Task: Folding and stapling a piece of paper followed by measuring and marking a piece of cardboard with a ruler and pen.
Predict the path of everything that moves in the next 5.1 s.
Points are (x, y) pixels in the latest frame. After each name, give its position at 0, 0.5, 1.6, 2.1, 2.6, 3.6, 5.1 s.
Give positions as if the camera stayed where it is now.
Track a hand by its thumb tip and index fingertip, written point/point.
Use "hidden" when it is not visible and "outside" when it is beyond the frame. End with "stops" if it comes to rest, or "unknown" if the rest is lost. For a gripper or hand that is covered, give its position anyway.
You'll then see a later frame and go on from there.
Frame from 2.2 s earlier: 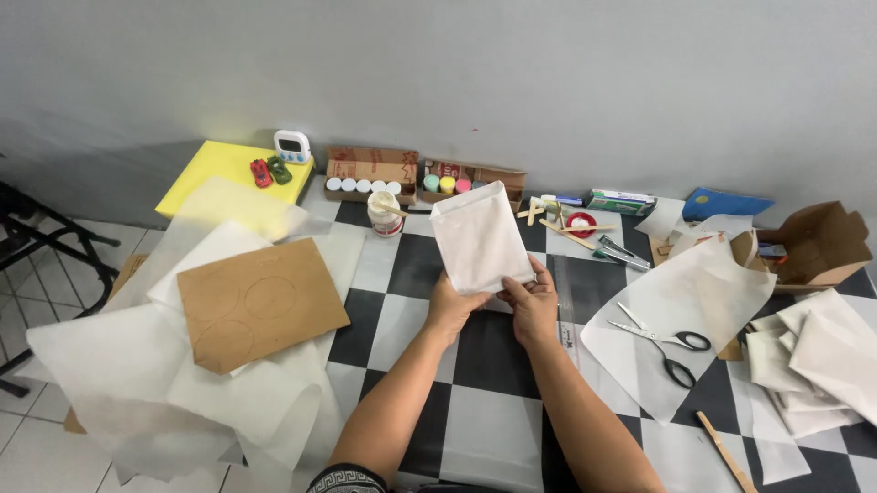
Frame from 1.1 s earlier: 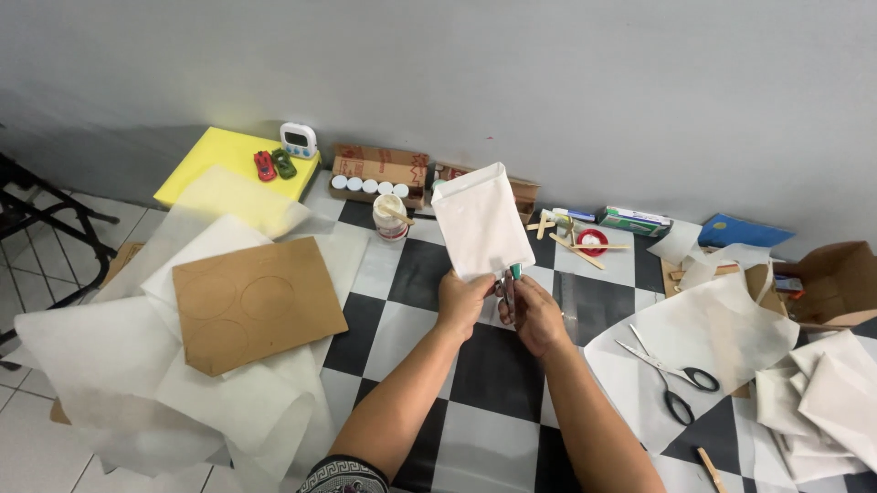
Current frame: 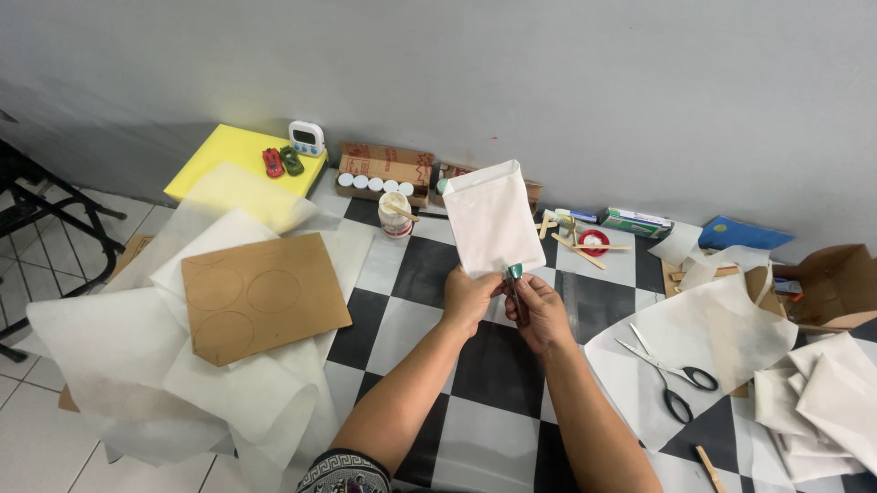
folded white paper pouch: (493, 220) (496, 221) (521, 254) (521, 248) (535, 282) (481, 283) (483, 286)
green and silver stapler: (515, 292) (517, 291) (595, 269) (591, 275) (602, 276) (568, 302) (598, 295)
clear plastic ruler: (571, 312) (571, 312) (571, 312) (571, 312) (571, 312) (571, 312) (579, 348)
left hand: (508, 273)/(499, 262) (513, 275)/(505, 264) (505, 301)/(504, 280) (481, 259)/(477, 255) (495, 278)/(495, 286) (468, 275)/(461, 257) (514, 312)/(510, 281)
right hand: (517, 278)/(512, 282) (519, 282)/(518, 284) (566, 257)/(571, 263) (554, 263)/(571, 265) (561, 265)/(567, 269) (562, 310)/(576, 295) (552, 328)/(555, 321)

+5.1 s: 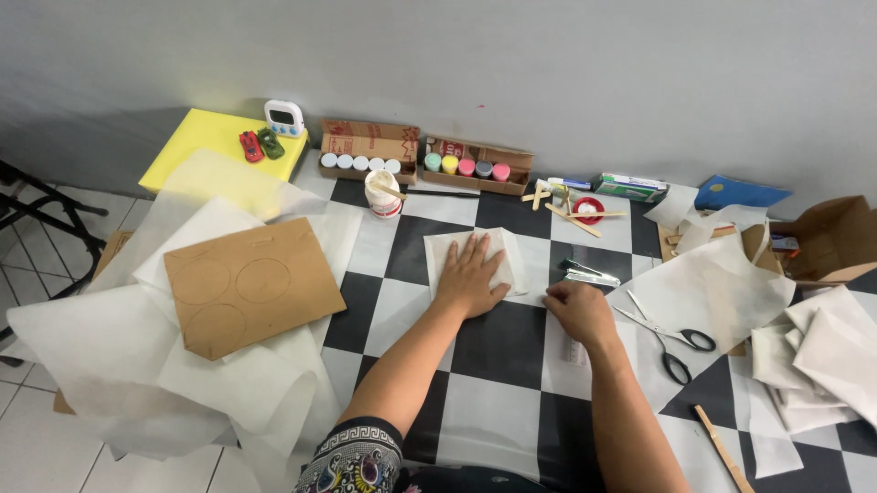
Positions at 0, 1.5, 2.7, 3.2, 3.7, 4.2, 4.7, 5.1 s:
folded white paper pouch: (474, 263) (462, 266) (463, 266) (462, 266) (463, 268) (463, 267) (460, 267) (454, 267)
clear plastic ruler: (571, 322) (581, 295) (566, 303) (564, 297) (587, 296) (532, 325) (513, 304) (509, 301)
left hand: (507, 287)/(502, 255) (494, 270)/(476, 238) (505, 277)/(472, 237) (503, 283)/(476, 240) (502, 282)/(476, 240) (501, 273)/(468, 238) (490, 269)/(467, 240) (488, 270)/(468, 239)
right hand: (546, 300)/(549, 293) (580, 295)/(566, 273) (547, 294)/(535, 282) (539, 291)/(525, 280) (565, 285)/(554, 276) (526, 310)/(523, 293) (515, 290)/(510, 268) (505, 279)/(498, 263)

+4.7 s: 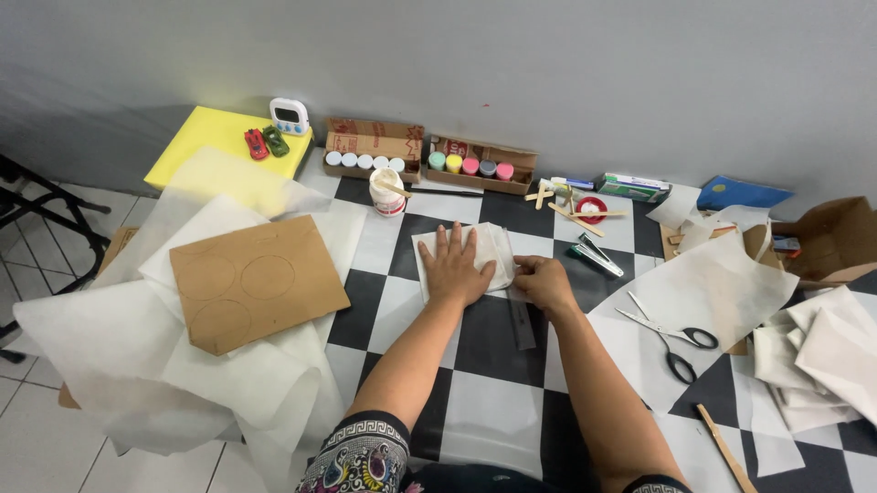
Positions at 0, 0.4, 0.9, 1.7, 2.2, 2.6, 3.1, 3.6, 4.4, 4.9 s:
clear plastic ruler: (517, 299) (512, 295) (501, 270) (565, 292) stops
left hand: (494, 263)/(472, 234) (493, 263)/(473, 233) (480, 246)/(489, 226) (495, 283)/(490, 230) (500, 270)/(490, 232) (508, 264)/(490, 233) (497, 277)/(490, 234) (510, 282)/(491, 232) (494, 268)/(481, 242) (497, 284)/(506, 260)
right hand: (518, 284)/(514, 263) (509, 273)/(502, 257) (488, 282)/(490, 273) (511, 283)/(513, 277) (504, 284)/(505, 288) (508, 293)/(503, 290) (512, 283)/(512, 281) (516, 280)/(518, 280) stops

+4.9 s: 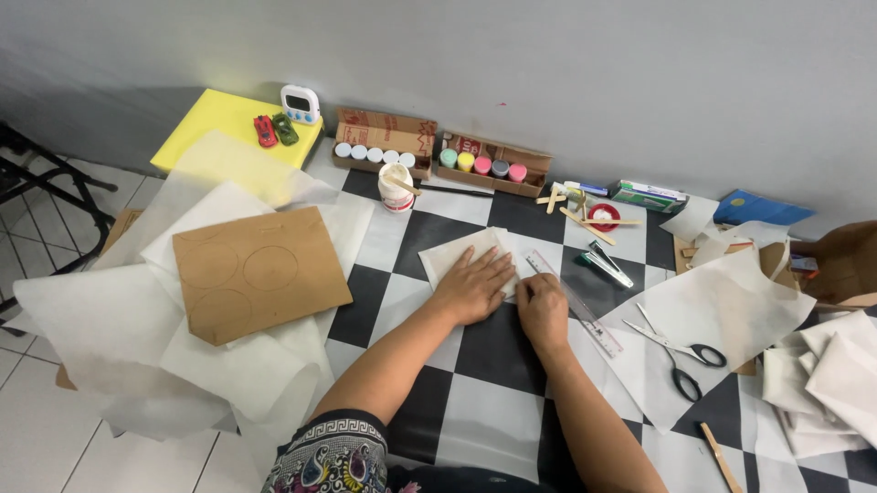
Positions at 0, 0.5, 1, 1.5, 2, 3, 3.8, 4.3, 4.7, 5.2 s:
folded white paper pouch: (470, 267) (469, 268) (467, 268) (468, 269) (470, 267) (466, 267) (470, 279) (474, 290) (483, 327) (500, 337)
left hand: (504, 292)/(515, 268) (505, 297)/(514, 275) (505, 300)/(508, 276) (507, 297)/(517, 273) (508, 297)/(512, 280) (516, 278)/(504, 281) (511, 272)/(489, 233) (507, 282)/(493, 233) (484, 268)/(498, 266) (499, 279)/(497, 276)
right hand: (521, 284)/(523, 287) (515, 280)/(522, 287) (512, 286)/(516, 290) (510, 298)/(513, 298) (511, 258)/(493, 240) (530, 299)/(516, 289) (534, 303)/(521, 297) (522, 296)/(521, 294) (539, 314)/(535, 309) (549, 327)/(546, 316)

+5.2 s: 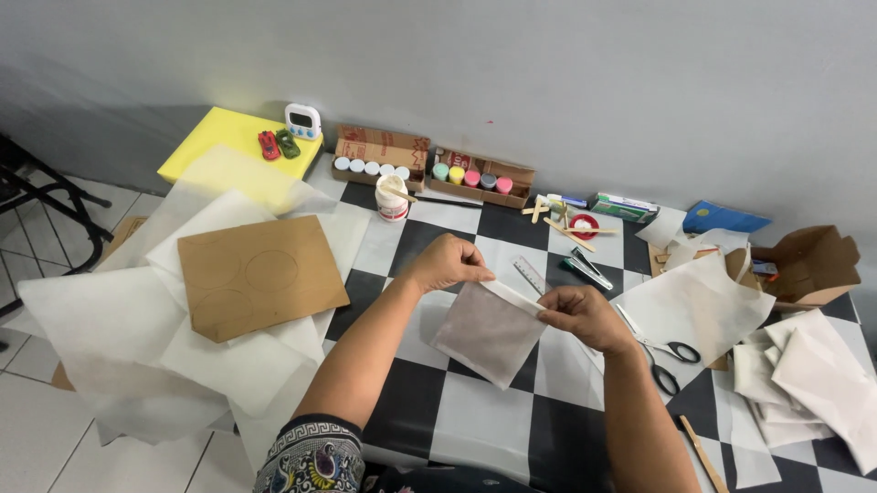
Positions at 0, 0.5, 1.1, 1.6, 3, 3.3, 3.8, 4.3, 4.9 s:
folded white paper pouch: (491, 331) (514, 321) (532, 226) (523, 230) (492, 258) (481, 250) (478, 232) stops
green and silver stapler: (585, 270) (585, 270) (585, 270) (585, 270) (585, 270) (585, 270) (544, 275) (544, 277) (562, 252)
left hand: (489, 276)/(487, 272) (488, 288)/(492, 287) (487, 266)/(487, 270) (483, 262)/(475, 252) (499, 300)/(486, 283) (489, 291)/(474, 279) (497, 271)/(483, 261) stops
right hand: (536, 321)/(533, 312) (554, 310)/(550, 297) (567, 293)/(559, 287) (546, 287)/(541, 285) (535, 283)/(546, 288) (542, 269)/(551, 269) (549, 276)/(539, 261) (550, 265)/(536, 264) (538, 253)/(551, 251)

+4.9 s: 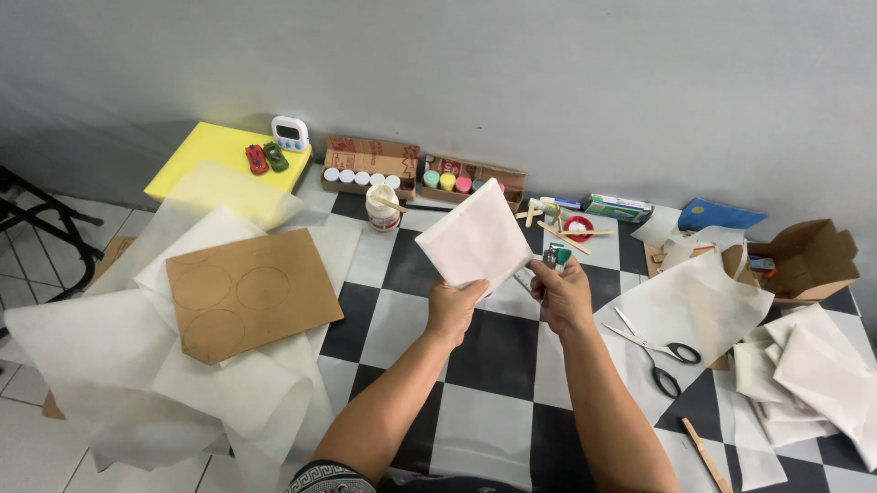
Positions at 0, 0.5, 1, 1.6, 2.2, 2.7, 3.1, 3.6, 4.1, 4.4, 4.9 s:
folded white paper pouch: (474, 241) (474, 253) (472, 256) (468, 251) (467, 252) (469, 252) (468, 250) (468, 251) (471, 249) (473, 239) (457, 225)
green and silver stapler: (555, 260) (558, 260) (555, 264) (532, 290) (531, 287) (533, 286) (532, 284) (529, 280) (552, 258) (556, 255) (479, 304)
left hand: (492, 281)/(478, 268) (502, 292)/(488, 274) (497, 294)/(482, 283) (492, 281)/(475, 279) (493, 284)/(472, 284) (497, 284)/(475, 282) (494, 282)/(472, 280) (503, 281)/(482, 281) (496, 285)/(479, 279) (469, 277)/(461, 270) (461, 266)/(452, 260)
right hand: (531, 262)/(544, 259) (531, 266)/(544, 257) (525, 267)/(542, 257) (534, 259)/(522, 289) (533, 255)/(522, 287) (535, 257)/(524, 282) (533, 254)/(524, 285) (528, 257)/(526, 284) (521, 265)/(533, 254) (532, 257)/(541, 249) (479, 279)/(471, 306)

